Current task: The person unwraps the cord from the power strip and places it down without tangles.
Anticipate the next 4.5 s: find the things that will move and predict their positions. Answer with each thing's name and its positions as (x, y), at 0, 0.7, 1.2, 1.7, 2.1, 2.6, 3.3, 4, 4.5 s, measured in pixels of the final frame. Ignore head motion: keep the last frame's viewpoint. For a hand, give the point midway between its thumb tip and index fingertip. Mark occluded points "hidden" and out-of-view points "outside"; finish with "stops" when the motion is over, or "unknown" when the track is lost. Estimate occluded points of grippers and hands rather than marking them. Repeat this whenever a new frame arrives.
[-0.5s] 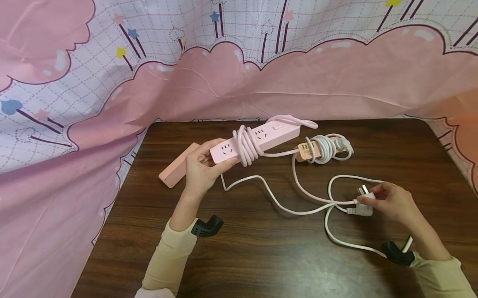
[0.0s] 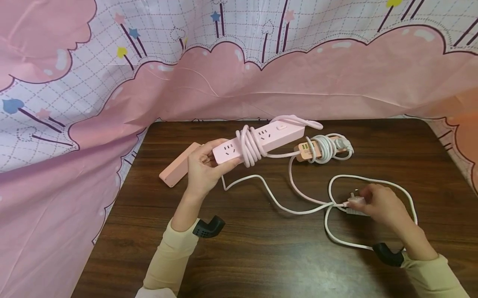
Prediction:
pink power strip with pink cord: (258, 142) (262, 143) (265, 145) (270, 155) (270, 155) (254, 140) (266, 160) (247, 144) (240, 137)
left hand: (236, 152) (240, 154) (242, 155) (244, 163) (242, 162) (231, 151) (238, 165) (226, 154) (217, 146)
right hand: (356, 200) (336, 181) (296, 160) (305, 147) (330, 135) (321, 166) (345, 116) (394, 143) (373, 182)

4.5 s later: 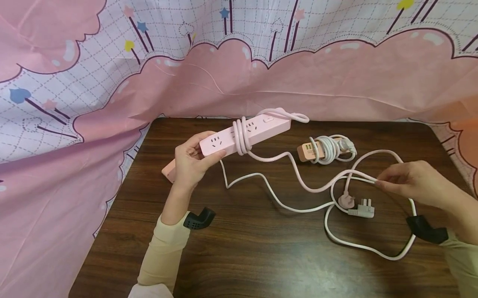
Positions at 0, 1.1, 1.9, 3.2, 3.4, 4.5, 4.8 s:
pink power strip with pink cord: (246, 135) (259, 139) (262, 141) (253, 136) (257, 144) (255, 142) (246, 132)
left hand: (223, 144) (233, 148) (237, 150) (228, 148) (231, 153) (233, 151) (223, 143)
right hand: (377, 184) (360, 201) (294, 168) (325, 173) (324, 147) (395, 171) (367, 186)

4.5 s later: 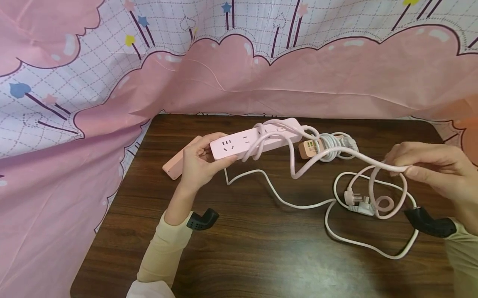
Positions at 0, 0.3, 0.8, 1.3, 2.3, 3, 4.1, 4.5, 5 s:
pink power strip with pink cord: (256, 139) (247, 129) (241, 121) (241, 120) (245, 124) (251, 128) (255, 135) (252, 130) (252, 133)
left hand: (234, 148) (225, 140) (217, 135) (217, 133) (221, 136) (226, 139) stops
right hand: (398, 170) (369, 184) (349, 186) (359, 186) (349, 183) (284, 158) (324, 121) (327, 157) (316, 150)

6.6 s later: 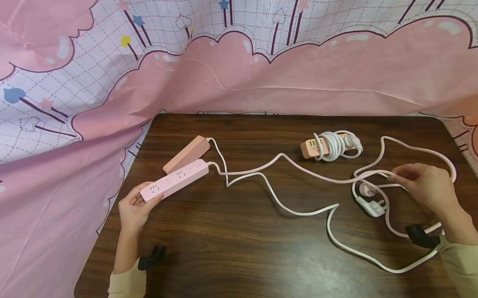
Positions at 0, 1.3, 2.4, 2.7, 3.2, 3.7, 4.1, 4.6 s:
pink power strip with pink cord: (176, 180) (181, 191) (184, 190) (182, 194) stops
left hand: (163, 189) (168, 202) (182, 188) (212, 170) (273, 149) (307, 145) (314, 146) (316, 148)
right hand: (392, 174) (369, 192) (369, 186) (371, 178) (365, 163) (362, 148) (360, 144) (360, 144)

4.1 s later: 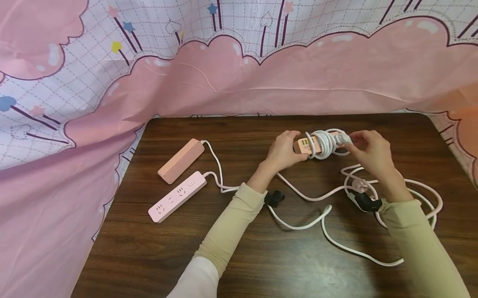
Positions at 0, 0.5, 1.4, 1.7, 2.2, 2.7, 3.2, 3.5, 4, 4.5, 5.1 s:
orange USB power strip with white cord: (322, 144) (323, 144) (323, 144) (321, 146) (321, 145) (310, 146) (289, 151) (282, 157) (276, 162) (277, 166) (277, 168)
left hand: (305, 145) (308, 147) (310, 147) (310, 147) (310, 147) (297, 149) (275, 156) (268, 162) (262, 167) (263, 171) (263, 172)
right hand: (349, 141) (350, 141) (350, 140) (351, 138) (356, 132) (346, 129) (318, 136) (307, 143) (295, 152) (293, 159) (296, 161)

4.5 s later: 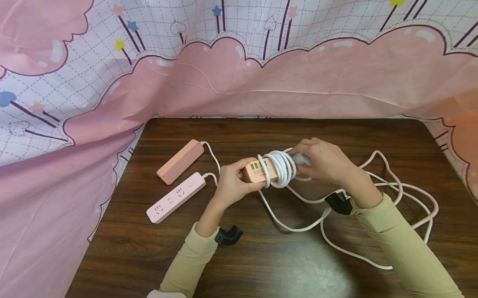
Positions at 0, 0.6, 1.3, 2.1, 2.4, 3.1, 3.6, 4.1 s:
orange USB power strip with white cord: (278, 168) (278, 170) (283, 176) (283, 168) (285, 168) (284, 171) (275, 158) (271, 155)
left hand: (264, 173) (264, 173) (268, 178) (267, 172) (269, 172) (268, 173) (260, 165) (254, 162)
right hand: (294, 161) (297, 163) (302, 172) (305, 165) (306, 167) (303, 169) (303, 155) (308, 157)

